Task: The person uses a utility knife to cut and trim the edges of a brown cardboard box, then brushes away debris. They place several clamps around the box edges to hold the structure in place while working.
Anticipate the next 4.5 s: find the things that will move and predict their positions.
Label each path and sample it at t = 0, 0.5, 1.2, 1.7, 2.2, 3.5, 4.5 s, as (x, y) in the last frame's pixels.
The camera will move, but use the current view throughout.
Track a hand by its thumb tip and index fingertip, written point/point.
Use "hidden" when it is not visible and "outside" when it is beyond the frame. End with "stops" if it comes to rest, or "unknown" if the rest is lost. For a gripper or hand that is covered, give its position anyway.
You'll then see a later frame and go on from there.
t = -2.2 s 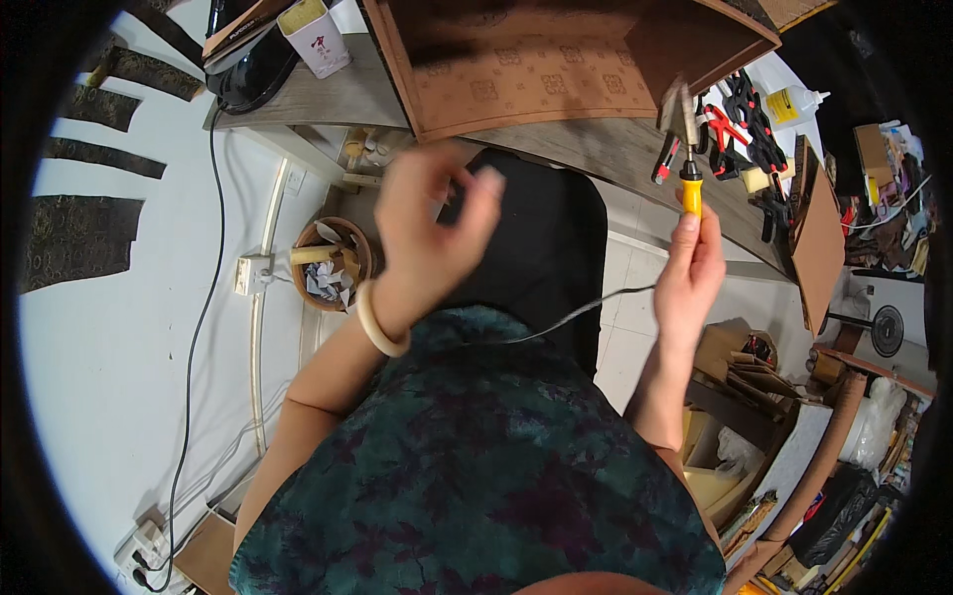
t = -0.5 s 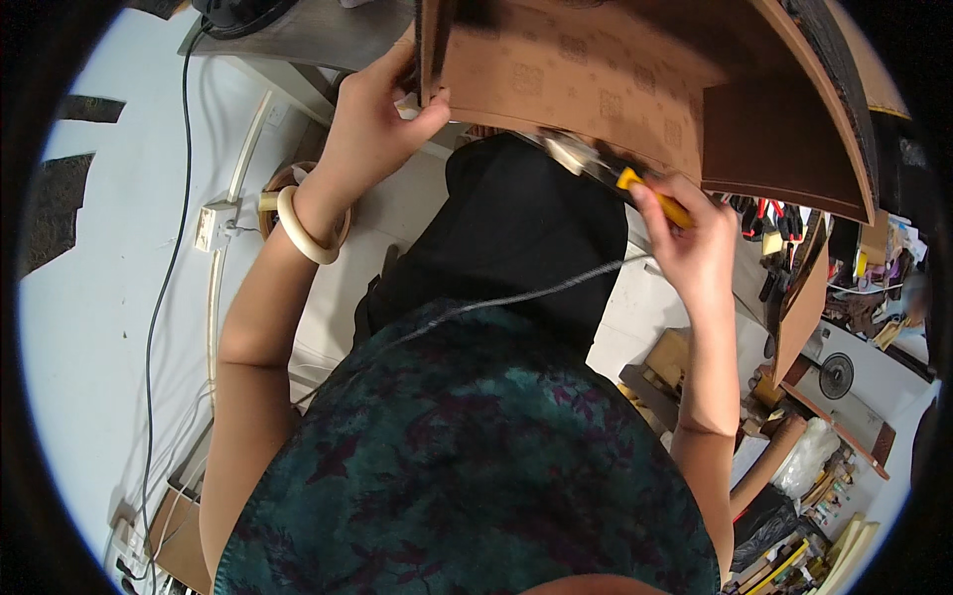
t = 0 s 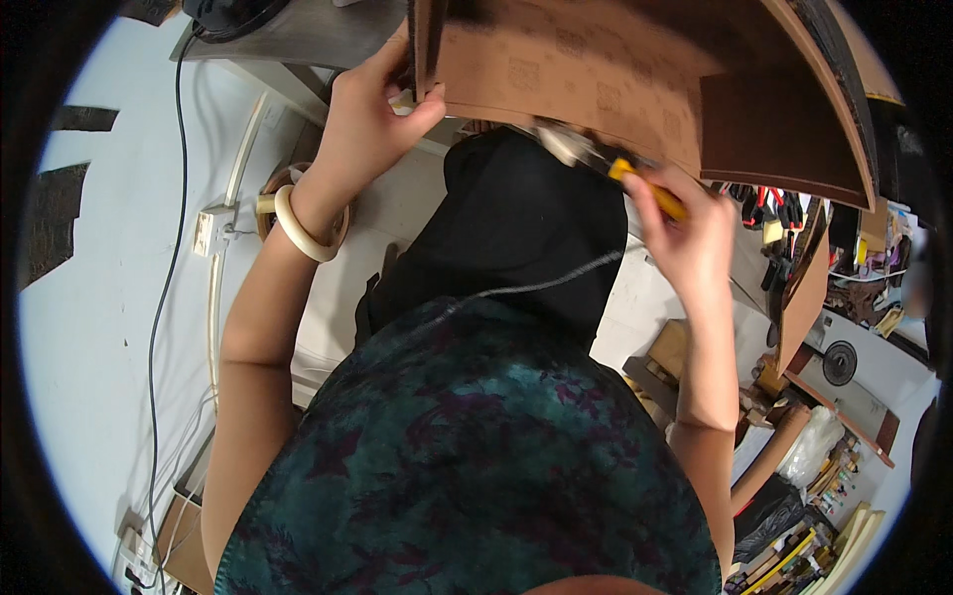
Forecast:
brown fabric-covered cardboard box: (618, 67) (616, 72) (597, 61) (592, 62) (594, 71) (593, 83) (601, 51)
yellow-handled corded mini iron: (616, 168) (579, 154) (702, 229) (683, 220) (689, 221) (666, 212) (569, 160)
left hand: (437, 94)/(426, 70) (440, 93)/(433, 43) (384, 53)/(382, 37) (379, 40)/(376, 32) (389, 36)/(382, 29) (383, 41)/(370, 37) (400, 38)/outside
right hand: (629, 177)/(641, 183) (603, 172)/(620, 174) (716, 239)/(719, 243) (691, 231)/(698, 237) (693, 231)/(702, 240) (673, 225)/(681, 230) (581, 170)/(596, 179)

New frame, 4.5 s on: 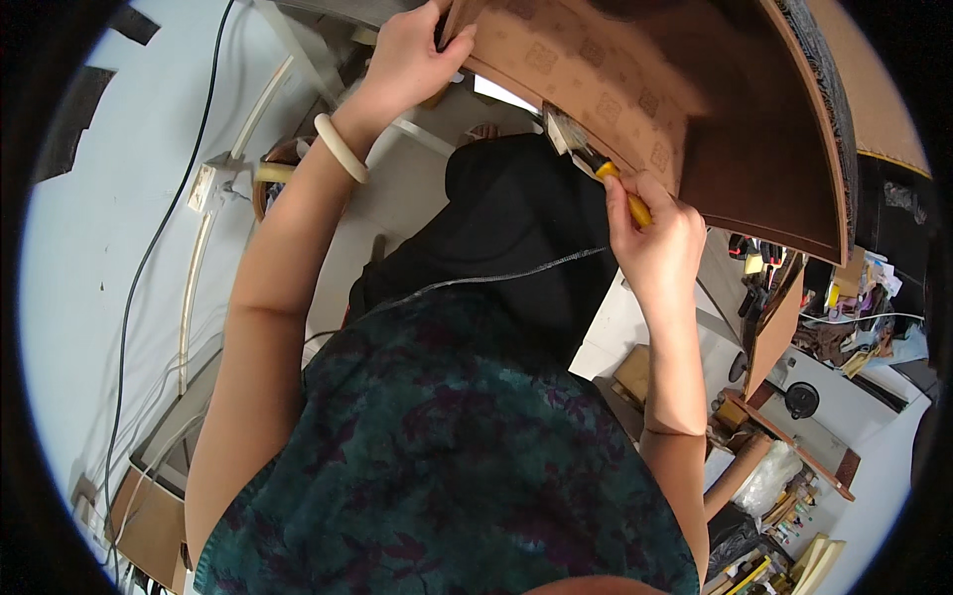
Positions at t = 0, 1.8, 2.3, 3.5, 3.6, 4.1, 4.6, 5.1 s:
brown fabric-covered cardboard box: (655, 82) (591, 73) stops
yellow-handled corded mini iron: (602, 168) (345, 148) outside hidden hidden hidden hidden hidden
silver and red utility knife: (715, 234) (715, 234) (715, 234) (715, 234) (715, 234) (715, 234) (709, 230) (718, 276)
left hand: (468, 28)/outside (361, 170)/(394, 189) outside (587, 180)/(605, 167) (590, 181)/(608, 168) (589, 180)/(607, 167) (609, 163)/(622, 145) (627, 165)/(635, 147)
right hand: (611, 178)/(622, 189) (364, 246)/(388, 184) (591, 306)/(631, 288) (624, 233)/(634, 212) (623, 234)/(632, 212) (627, 242)/(634, 222) (701, 211)/(712, 228) (689, 283)/(718, 262)

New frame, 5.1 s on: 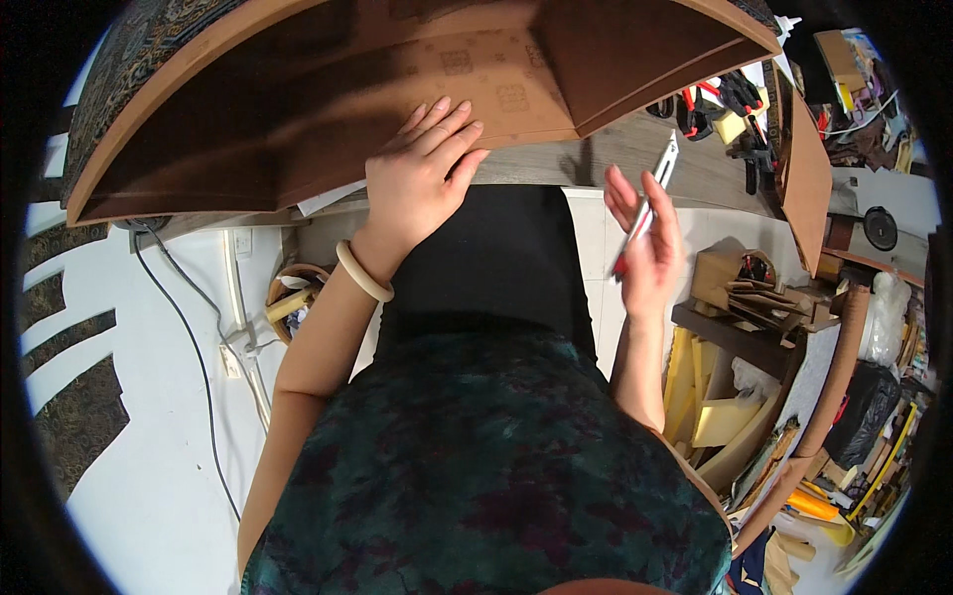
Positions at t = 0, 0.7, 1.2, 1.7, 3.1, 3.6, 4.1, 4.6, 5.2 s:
silver and red utility knife: (646, 205) (560, 207) (551, 205) stops
right hand: (624, 229)/(656, 176) (529, 167)/(548, 171) (524, 164)/(540, 176) stops

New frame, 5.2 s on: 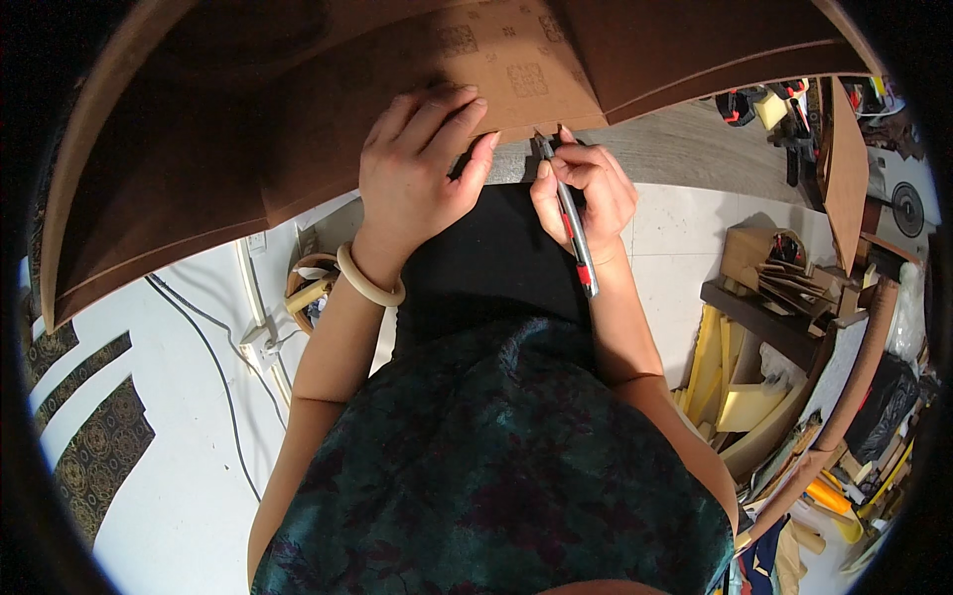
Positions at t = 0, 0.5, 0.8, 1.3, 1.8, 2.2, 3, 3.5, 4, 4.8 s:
silver and red utility knife: (570, 213) (572, 214) (572, 215) (573, 216) (573, 211) (600, 231) (679, 335) (667, 169) (627, 137) (627, 137)
left hand: (483, 135)/(485, 106) (482, 135)/(485, 105) (483, 135)/(486, 105) (483, 136)/(486, 106) (482, 135)/(485, 105) (490, 150)/(502, 118) (496, 164)/(487, 135) (523, 174)/(529, 124) (518, 173)/(531, 122) (441, 186)/(440, 149)
right hand: (543, 157)/(562, 173) (542, 159)/(562, 176) (543, 160)/(563, 176) (541, 160)/(562, 174) (539, 157)/(558, 170) (576, 166)/(592, 180) (670, 245)/(681, 257) (657, 114)/(660, 104) (662, 85)/(645, 51) (520, 187)/(534, 155)

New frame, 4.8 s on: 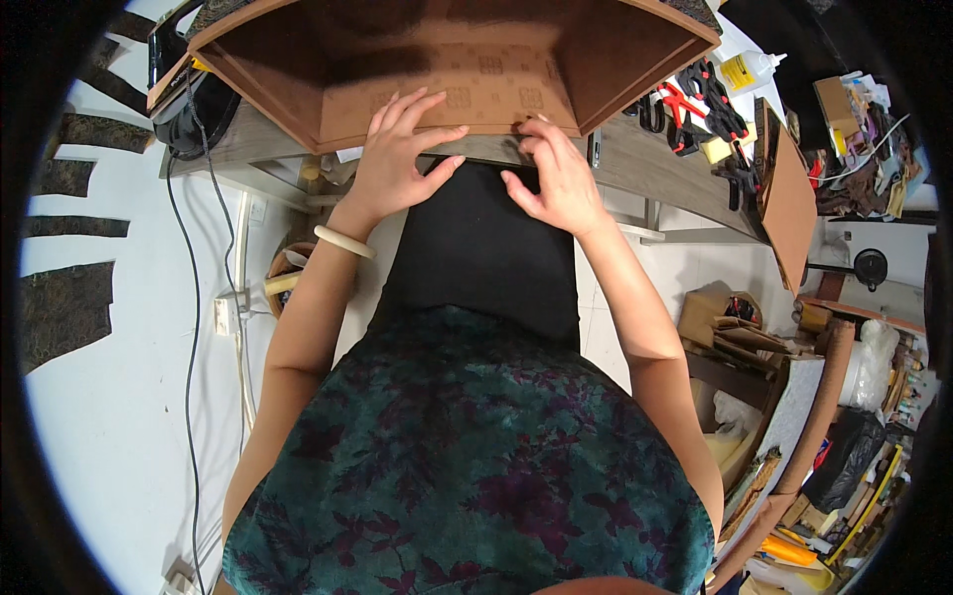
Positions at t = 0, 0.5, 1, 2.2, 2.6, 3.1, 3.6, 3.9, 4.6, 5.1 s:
silver and red utility knife: (594, 149) (604, 151) (673, 232) (568, 174) (550, 192) stops
left hand: (458, 159)/(464, 132) (497, 177)/(510, 134) (474, 158)/(483, 129) (502, 140)/(522, 91) (509, 139)/(530, 91) stops
right hand: (514, 174)/(529, 149) (591, 144)/(610, 146) (689, 244)/(685, 230) (550, 158)/(571, 147) (531, 158)/(547, 171) stops

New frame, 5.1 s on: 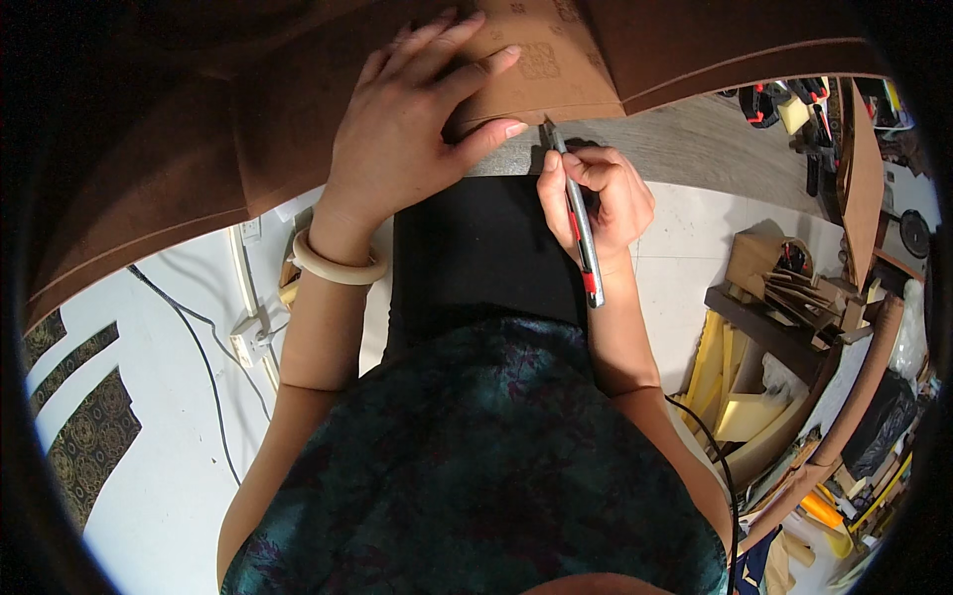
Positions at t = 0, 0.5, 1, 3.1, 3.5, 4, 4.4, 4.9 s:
silver and red utility knife: (576, 211) (575, 212) (573, 211) (573, 214) (573, 216) (638, 244) (717, 211) (648, 84)
left hand: (509, 127)/(526, 54) (512, 127)/(527, 55) (506, 126)/(516, 54) (516, 129)/(514, 59) (515, 128)/(515, 56) (513, 151)/(539, 100) (511, 163)/(540, 111) (520, 152)/(538, 95)
right hand: (548, 151)/(571, 174) (545, 150)/(571, 174) (545, 149)/(569, 173) (550, 152)/(571, 173) (545, 154)/(568, 176) (625, 176)/(644, 199) (708, 141)/(717, 157) (679, 51)/(655, 16)

